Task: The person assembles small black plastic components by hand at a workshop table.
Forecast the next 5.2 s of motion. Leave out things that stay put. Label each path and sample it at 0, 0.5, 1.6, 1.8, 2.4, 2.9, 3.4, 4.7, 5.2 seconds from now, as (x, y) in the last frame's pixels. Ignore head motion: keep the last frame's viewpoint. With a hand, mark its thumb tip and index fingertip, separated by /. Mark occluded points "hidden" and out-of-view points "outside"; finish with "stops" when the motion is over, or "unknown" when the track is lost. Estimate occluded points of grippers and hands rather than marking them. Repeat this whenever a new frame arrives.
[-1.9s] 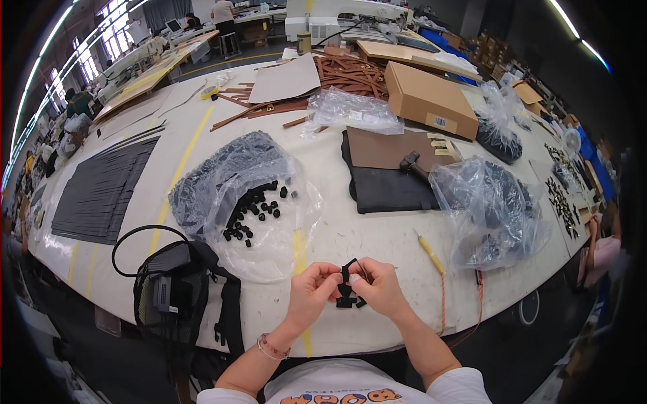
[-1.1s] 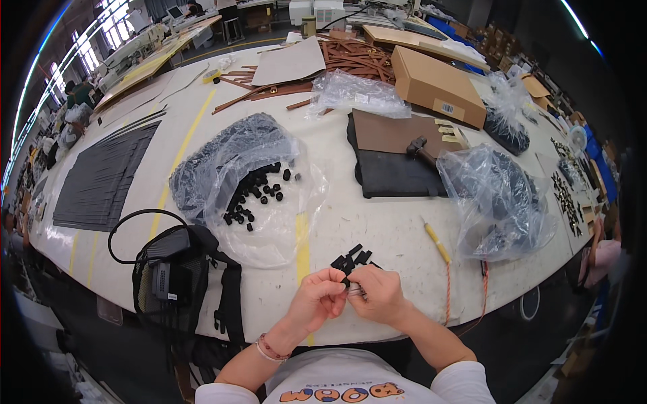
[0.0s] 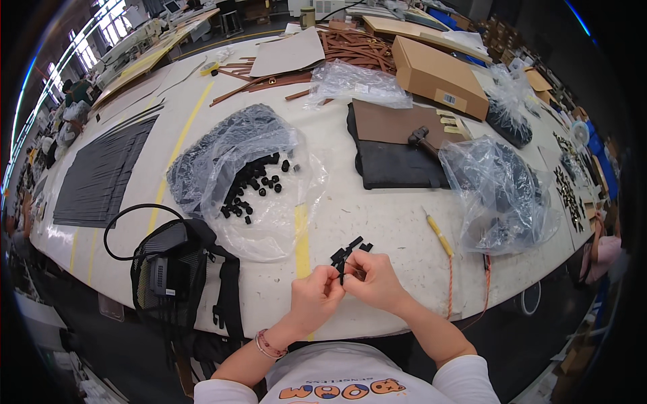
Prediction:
metal tweezers: (357, 271) (357, 263) (346, 275) (344, 277) (346, 278) (347, 281) (343, 261) (361, 232) (368, 256)
small black piece: (342, 279) (342, 272) (336, 272) (334, 274) (336, 275) (338, 278) (335, 253) hidden hidden
left hand: (340, 280)/(337, 278) (334, 273)/(334, 270) (329, 270)/(338, 264) (328, 273)/(337, 270) (328, 273)/(339, 269) (331, 277)/(342, 273) (330, 264)/(328, 253) (319, 250)/(317, 244) (339, 264)/(344, 263)
right hand: (345, 282)/(351, 280) (346, 274)/(350, 272) (351, 278)/(344, 282) (350, 280)/(343, 283) (352, 279)/(346, 282) (355, 283)/(349, 289) (351, 263)/(349, 256) (368, 241)/(365, 235) (359, 268)/(356, 267)

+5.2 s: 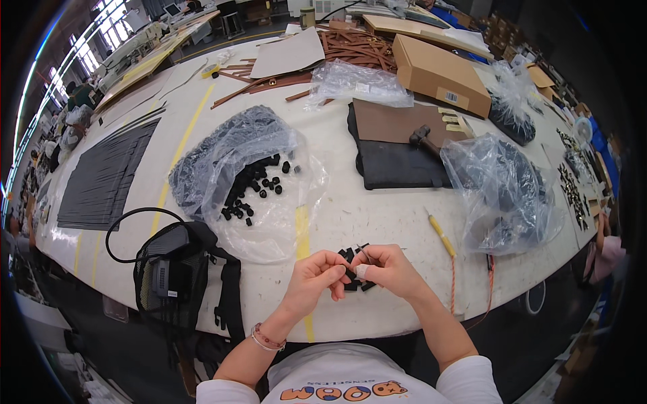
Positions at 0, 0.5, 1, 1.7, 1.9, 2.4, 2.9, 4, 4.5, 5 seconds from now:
metal tweezers: (368, 258) (362, 265) (355, 272) (359, 268) (357, 276) (352, 270) (343, 281) (343, 265) (374, 242) (366, 236)
small black piece: (351, 273) (346, 272) (345, 273) (347, 282) (348, 293) (336, 273) (334, 279) (333, 260) hidden hidden
left hand: (339, 266)/(344, 265) (341, 270)/(344, 269) (339, 273)/(340, 275) (343, 284)/(342, 283) (342, 291)/(339, 292) (332, 273)/(330, 273) (329, 279)/(338, 272) (331, 268)/(324, 258) (284, 236)/(274, 226) (327, 267)/(325, 258)
right hand: (360, 270)/(356, 269) (356, 275)/(353, 272) (354, 274)/(354, 268) (354, 281)/(350, 272) (357, 294)/(355, 288) (346, 272)/(353, 271) (351, 280)/(347, 284) (351, 269)/(348, 257) (369, 254)/(369, 241) (372, 247)/(370, 243)

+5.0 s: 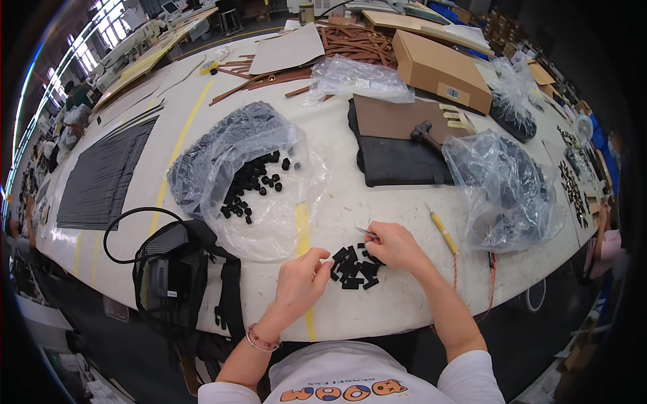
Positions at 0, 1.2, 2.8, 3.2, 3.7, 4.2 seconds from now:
metal tweezers: (367, 232) (359, 264) (359, 263) (358, 268) (345, 277) (347, 276)
left hand: (328, 264)/(326, 256) (341, 275)/(340, 275) (339, 279)/(338, 278) (336, 275)/(342, 268) stops
right hand: (374, 244)/(371, 240) (355, 270)/(353, 264) (346, 283)/(350, 278) (355, 270)/(354, 262) (354, 279)/(348, 280) (351, 282)/(349, 285)

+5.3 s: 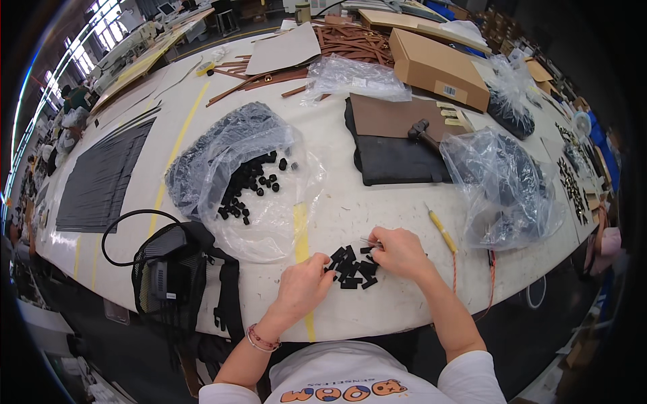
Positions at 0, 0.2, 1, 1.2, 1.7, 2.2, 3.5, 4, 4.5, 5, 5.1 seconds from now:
metal tweezers: (372, 242) (374, 247) (361, 258) (360, 264) (363, 268) (355, 272) (360, 270) (352, 271) (344, 276) (343, 263) (340, 261)
small black piece: hidden hidden (344, 260) (344, 262) (343, 271) (345, 271) (342, 284) (334, 270) (333, 273) (330, 260) (331, 259)
left hand: (330, 272)/(324, 261) (334, 265)/(331, 260) (337, 271)/(341, 260) (336, 271)/(338, 264) (336, 271)/(336, 267) (336, 265)/(340, 272) (338, 285)/(337, 283) (328, 268)/(328, 265) (328, 275)/(337, 270) (332, 267)/(333, 258) (331, 264)/(327, 255)
right hand: (378, 249)/(375, 242) (377, 255)/(375, 249) (350, 265)/(346, 262) (351, 268)/(345, 265) (352, 272)/(349, 269) (352, 270)/(352, 265) (351, 285)/(354, 279) (345, 272)/(349, 269) (351, 280)/(345, 283) (346, 268)/(346, 266) (345, 265)/(345, 262)

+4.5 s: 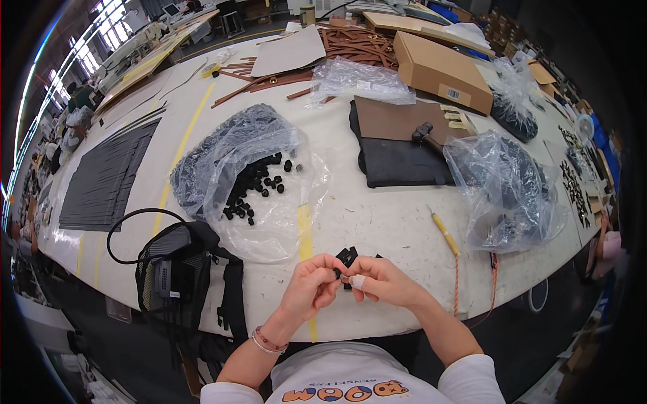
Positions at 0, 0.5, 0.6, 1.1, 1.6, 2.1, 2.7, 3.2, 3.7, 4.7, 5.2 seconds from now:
metal tweezers: (348, 277) (346, 264) (343, 262) (345, 263) (346, 265) (392, 256) (374, 270) (369, 270) (360, 282) (366, 272) (370, 272)
small black piece: (337, 274) (334, 261) (334, 260) (336, 257) (332, 259) hidden hidden hidden hidden hidden hidden
left hand: (332, 276)/(341, 271) (336, 268)/(337, 259) (334, 265)/(331, 255) (335, 261)/(329, 256) (324, 257)/(316, 246) (330, 259)/(332, 245) (348, 275)/(354, 273) (349, 276)/(348, 276) (345, 271)/(349, 277) (346, 286)/(346, 285) (346, 288)/(344, 287)
right hand: (354, 281)/(349, 283) (349, 269)/(349, 267) (348, 266)/(349, 263) (348, 265)/(346, 264) (354, 267)/(355, 267) (388, 263)/(391, 257) (366, 279)/(361, 279) (363, 274)/(362, 273) (362, 280)/(363, 272) (361, 285)/(355, 280) (358, 288)/(362, 284)

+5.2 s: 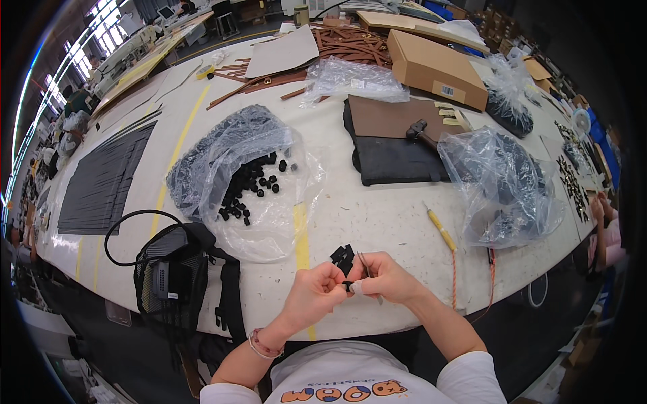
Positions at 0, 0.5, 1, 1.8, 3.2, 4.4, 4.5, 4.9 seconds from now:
metal tweezers: (366, 270) (356, 266) (348, 277) (345, 264) (373, 240) (372, 245) (371, 256) (366, 256)
small black piece: (348, 287) (342, 272) (337, 275) (334, 261) hidden hidden hidden hidden
left hand: (343, 286)/(341, 285) (339, 275)/(337, 273) (331, 275)/(341, 269) (332, 270)/(336, 261) (308, 240)/(303, 239) (338, 260)/(342, 260) (333, 258)/(335, 261) (338, 257)/(340, 250)
right hand: (354, 285)/(358, 281) (348, 272)/(352, 269) (354, 277)/(352, 281) (351, 271)/(350, 267) (371, 249)/(371, 241) (359, 256)/(354, 249) (357, 260)/(353, 251) (354, 259)/(351, 256)

